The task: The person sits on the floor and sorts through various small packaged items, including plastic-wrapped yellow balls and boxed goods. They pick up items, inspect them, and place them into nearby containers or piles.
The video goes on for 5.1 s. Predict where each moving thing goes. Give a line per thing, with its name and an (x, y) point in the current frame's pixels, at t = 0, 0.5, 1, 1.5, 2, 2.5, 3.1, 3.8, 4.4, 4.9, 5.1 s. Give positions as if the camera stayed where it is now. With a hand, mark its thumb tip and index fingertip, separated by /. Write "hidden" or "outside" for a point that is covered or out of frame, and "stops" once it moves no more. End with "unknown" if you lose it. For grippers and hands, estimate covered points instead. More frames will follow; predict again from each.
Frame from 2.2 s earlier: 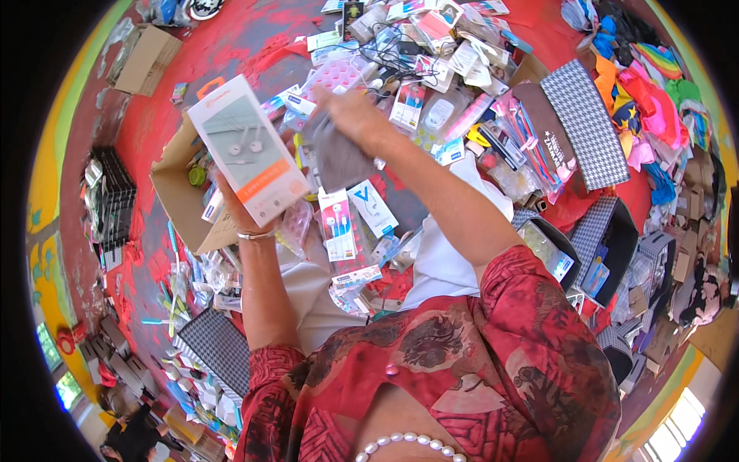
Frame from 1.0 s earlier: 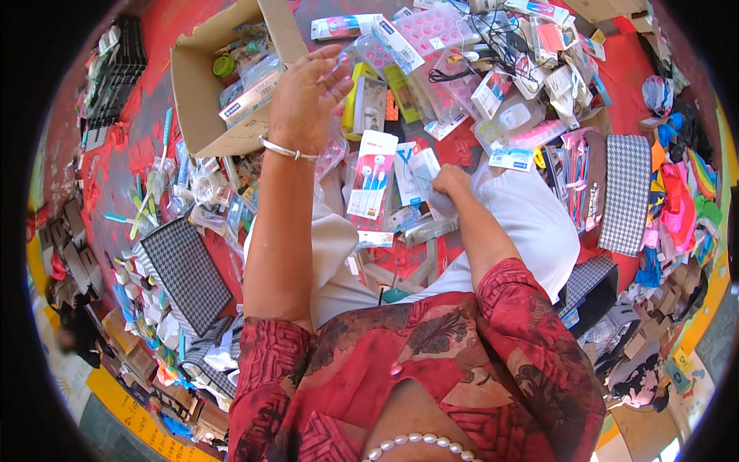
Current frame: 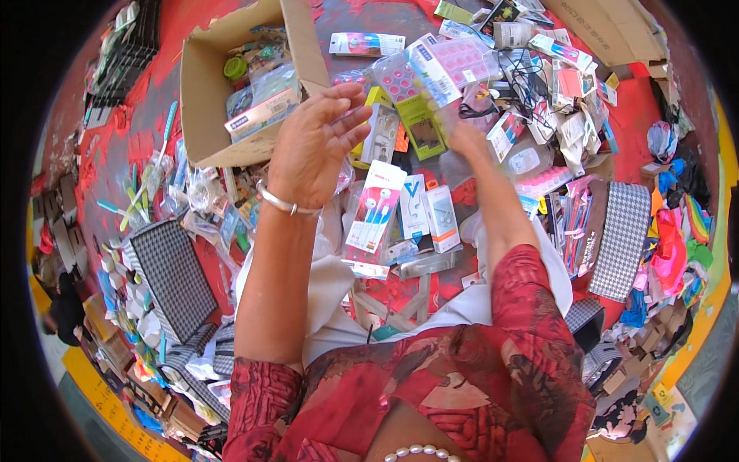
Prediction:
gray cleaning cloth: (454, 165) (553, 181) (506, 221) (554, 163) (543, 124) (468, 127) (555, 120) (539, 226) (536, 320) (513, 398) (586, 393)
packaged yellow ice cube tray: hidden (527, 92) (436, 103) (367, 145) (454, 196) (442, 160) (436, 167) (347, 287) (270, 353) (382, 398) (399, 403)
left hand: (340, 101)/(354, 91) (358, 91)/(369, 80) (391, 122)/(396, 94) (334, 175)/(345, 134) (418, 248)/(432, 164) (424, 211)/(432, 143) (409, 234)/(418, 141) (367, 344)/(343, 257) (308, 391)/(266, 302) (346, 444)/(366, 336) (385, 439)/(397, 344)
right hand: (453, 134)/(458, 135) (542, 139)/(543, 147) (501, 164)/(489, 170) (581, 151)/(577, 122) (563, 123)/(559, 104) (479, 119)/(475, 99) (589, 97)/(591, 87) (665, 193)/(673, 114) (589, 303)/(580, 267) (497, 418)/(513, 380) unknown

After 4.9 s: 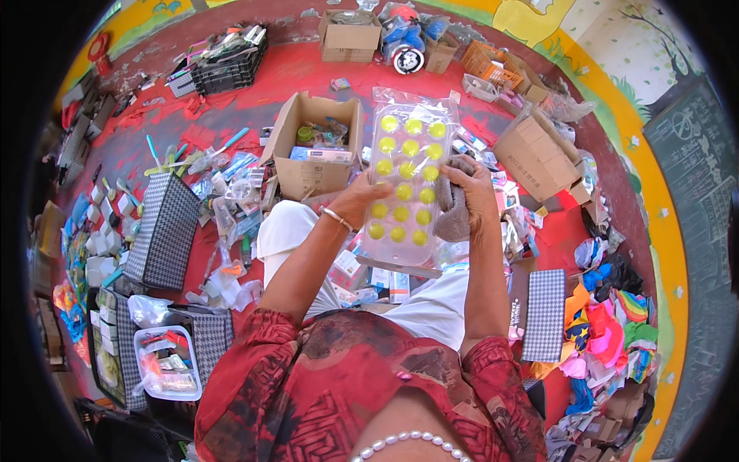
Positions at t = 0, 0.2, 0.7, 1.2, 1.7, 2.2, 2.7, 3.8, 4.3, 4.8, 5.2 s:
gray cleaning cloth: (453, 206) (472, 178) (488, 180) (481, 180) (456, 191) (463, 174) (437, 199) hidden (439, 237) (445, 230) (437, 229)
packaged yellow ice cube tray: (408, 179) (411, 186) (414, 190) (419, 193) (403, 207) (394, 208) (355, 157) (407, 148) (451, 158) (467, 166) (391, 207)
left hand: (389, 193)/(407, 162) (404, 198)/(415, 164) (401, 210)/(414, 177) (404, 212)/(418, 177) (397, 222)/(410, 195) (388, 215)/(398, 187) (347, 149)/(354, 142) (402, 154)/(401, 149) (421, 147)/(419, 151) (429, 217)/(433, 224) (397, 186)/(385, 142)
right hand: (443, 168)/(444, 162) (498, 140)/(503, 137) (477, 121)/(477, 126) (470, 122)/(470, 130) (456, 133)/(458, 145) (476, 130)/(463, 137) (455, 163)/(454, 161) (434, 195)/(445, 195) (486, 206)/(480, 194) (461, 205)/(463, 208) (431, 187)/(430, 180)

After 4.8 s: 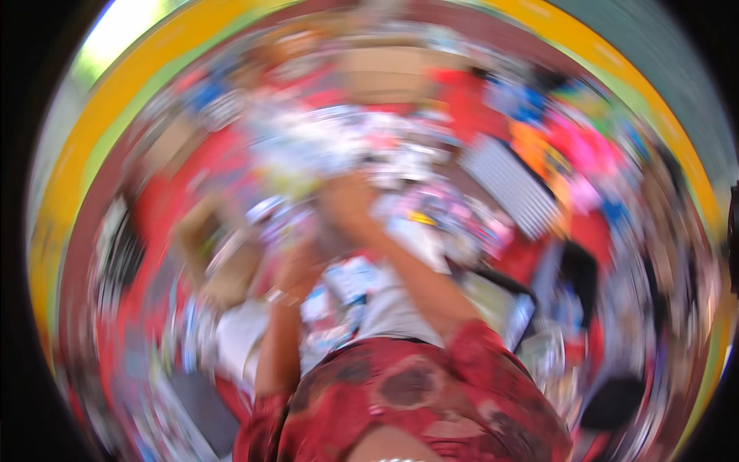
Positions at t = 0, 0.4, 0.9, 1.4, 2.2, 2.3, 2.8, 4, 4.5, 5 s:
gray cleaning cloth: (330, 229) (318, 239) (285, 195) (299, 183) (206, 277) (190, 269) (279, 168) (307, 232) (292, 188) (316, 211)
packaged yellow ice cube tray: (291, 167) (268, 264) (269, 259) (258, 267) (293, 252) (295, 263) (289, 265) (267, 253) (260, 244) (226, 239)
left hand: (302, 239)/(312, 239) (241, 259)/(214, 230) (219, 250)/(215, 228) (200, 270)/(209, 250) (246, 237)/(236, 220) (244, 237)/(236, 222) (214, 233)/(230, 220) (190, 224)/(204, 209) (248, 244)/(239, 223) (209, 238)/(201, 226)
right hand: (321, 197)/(327, 197) (278, 217)/(277, 210) (265, 189)/(262, 184) (291, 132)/(285, 132) (185, 254)/(177, 248) (173, 228)/(165, 220) (258, 137)/(257, 131) (270, 208)/(269, 205) (274, 143)/(280, 139) (297, 173)/(301, 167)

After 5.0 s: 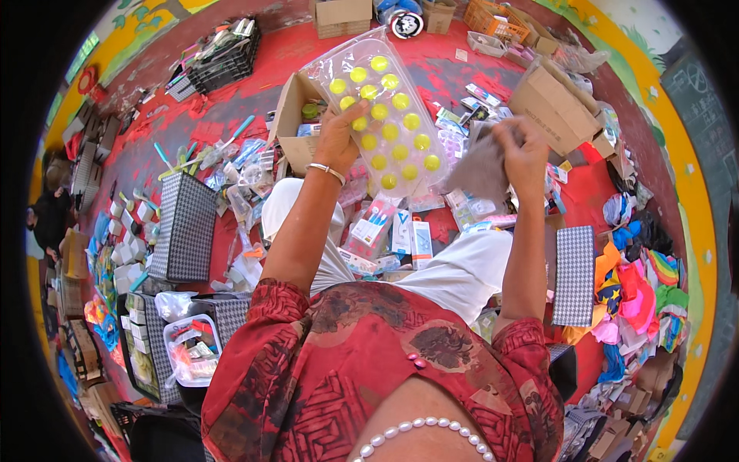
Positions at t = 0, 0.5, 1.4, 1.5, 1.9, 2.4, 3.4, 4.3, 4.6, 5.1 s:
gray cleaning cloth: (478, 167) (496, 162) (445, 177) (446, 180) (436, 191) (452, 187) (369, 106) (376, 163) (457, 187) (471, 124)
packaged yellow ice cube tray: (379, 119) (376, 116) (369, 93) (375, 95) (389, 95) (389, 116) (402, 145) (367, 112) (351, 105) (302, 69)
left hand: (367, 105)/(363, 90) (354, 99)/(349, 94) (357, 85)/(334, 65) (359, 83)/(339, 63) (367, 81)/(361, 69) (373, 113)/(385, 99) (355, 118)/(397, 115) (342, 104)/(374, 102) (327, 92)/(341, 87) (305, 80)/(306, 72)
right hand: (492, 129)/(495, 128) (501, 138)/(505, 139) (456, 143)/(454, 140) (459, 145)/(456, 141) (451, 149)/(447, 144) (416, 194)/(408, 170) (388, 118)/(384, 112) (359, 182)/(354, 180) (463, 156)/(462, 149) (472, 121)/(478, 115)

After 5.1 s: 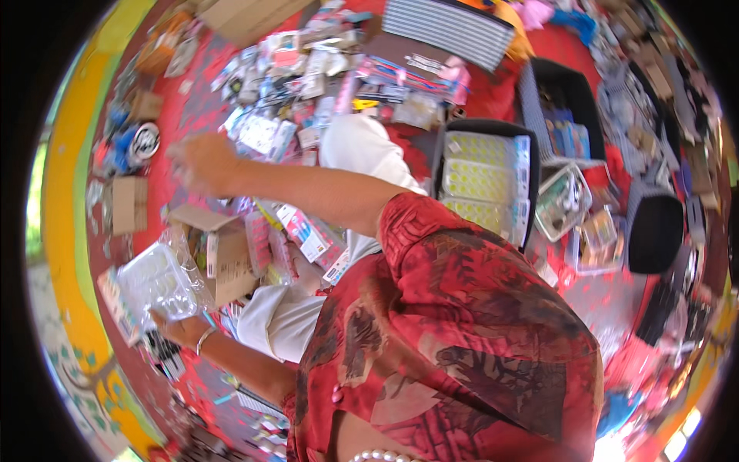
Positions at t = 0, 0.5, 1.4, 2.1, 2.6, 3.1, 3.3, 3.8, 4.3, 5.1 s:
gray cleaning cloth: (185, 173) (265, 116) (390, 126) (462, 175) (463, 176) (474, 184) (484, 180) (450, 21) (289, 142) (340, 144)
packaged yellow ice cube tray: (156, 286) (133, 173) (237, 1) (488, 144) (478, 150) (481, 152) (483, 150) (475, 154) hidden hidden
packaged yellow ice cube tray: hidden hidden hidden hidden hidden hidden hidden (301, 135) (317, 121) (335, 108)
left hand: (158, 307)/(154, 299) (133, 207)/(123, 197) (241, 44)/(229, 18) (277, 96)/(276, 87) (241, 184)/(243, 177) (253, 203)/(254, 199) (244, 216)/(246, 209) (212, 233)/(211, 230) (199, 236)/(199, 229) (208, 225)/(210, 217)
right hand: (181, 174)/(177, 163) (197, 148)/(202, 131) (361, 71)/(343, 52) (483, 153)/(477, 156) (482, 158)/(481, 165) (483, 159)/(489, 173) (491, 157)/(499, 166) (468, 0)/(456, 7) (278, 126)/(280, 132) (343, 136)/(336, 133)

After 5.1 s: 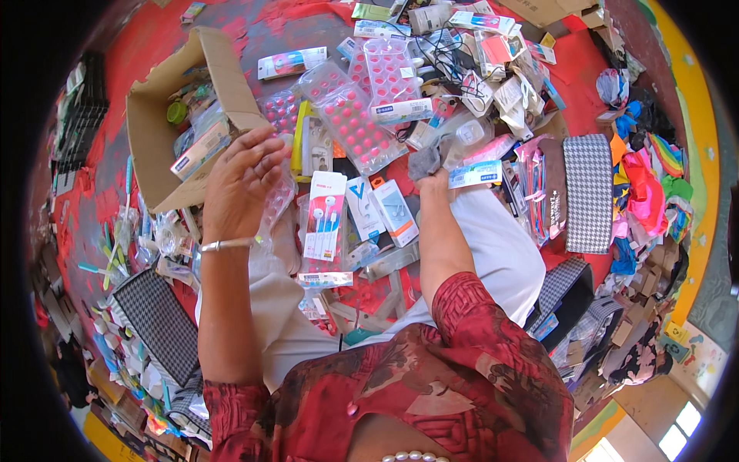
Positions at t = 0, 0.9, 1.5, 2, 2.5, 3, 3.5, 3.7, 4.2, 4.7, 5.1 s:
gray cleaning cloth: (426, 161) (385, 209) (401, 147) (282, 25) (218, 92) (554, 73) (275, 126) (297, 33) outside (480, 112) (470, 162)
packaged yellow ice cube tray: (466, 139) (317, 150) (242, 170) (304, 255) (303, 281) (241, 266) (277, 291) (302, 308) (316, 272) (306, 252) (324, 262)
left hand: (255, 147)/(265, 130) (224, 150)/(323, 100) (271, 147)/(274, 99) (316, 218)/(336, 135) (309, 240)/(322, 145) (271, 215)/(281, 128) (295, 225)/(302, 125) (316, 260)/(335, 148) (317, 245)/(320, 137) (290, 253)/(299, 154) (319, 237)/(326, 145)
right hand: (435, 157)/(435, 150) (393, 211)/(374, 195) (380, 156)/(391, 96) (350, 0)/outside (258, 60)/(242, 45) (587, 40)/(585, 31) (300, 192)/(278, 153) (307, 35)/(314, 22) (343, 6)/outside (447, 69)/(446, 65) (499, 55)/(446, 57)

